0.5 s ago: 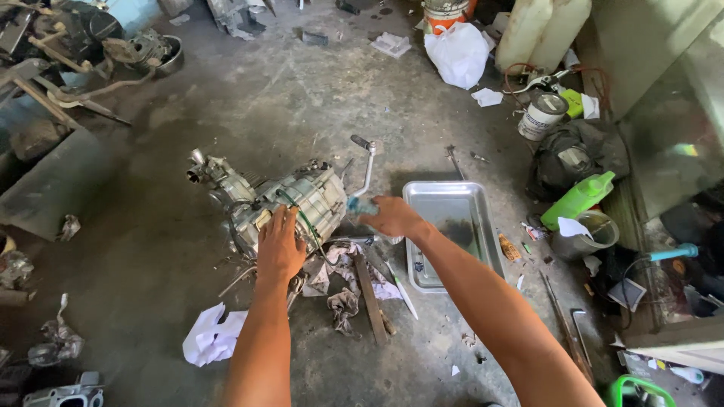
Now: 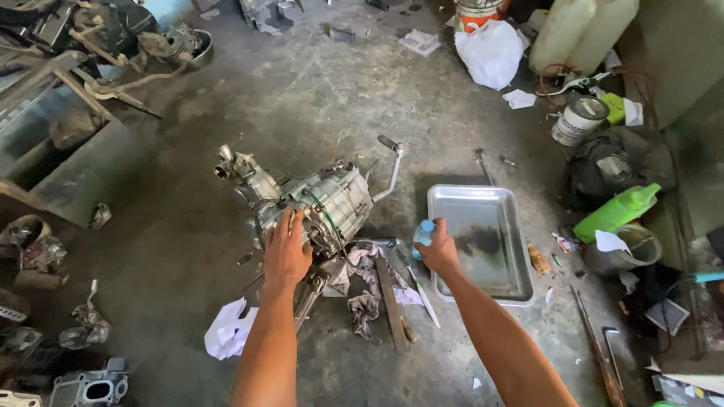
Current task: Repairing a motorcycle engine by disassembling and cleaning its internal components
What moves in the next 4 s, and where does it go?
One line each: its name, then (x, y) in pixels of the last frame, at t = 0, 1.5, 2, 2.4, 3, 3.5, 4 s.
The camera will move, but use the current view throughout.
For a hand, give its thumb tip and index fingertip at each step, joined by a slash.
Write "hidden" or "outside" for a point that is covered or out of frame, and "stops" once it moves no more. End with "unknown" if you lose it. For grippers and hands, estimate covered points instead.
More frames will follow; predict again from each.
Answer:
flat brown wooden stick: (390, 303) (360, 265) (362, 229) (352, 247) (345, 255) (351, 249) (361, 233)
left hand: (307, 243)/(300, 213) (325, 246)/(325, 202) (321, 238)/(327, 200) (322, 231)/(329, 196) stops
right hand: (414, 244)/(431, 223) (354, 270)/(364, 256) (349, 236)/(364, 219) (336, 265)/(356, 246) (328, 269)/(353, 248) (333, 263)/(355, 245) (346, 250)/(367, 233)

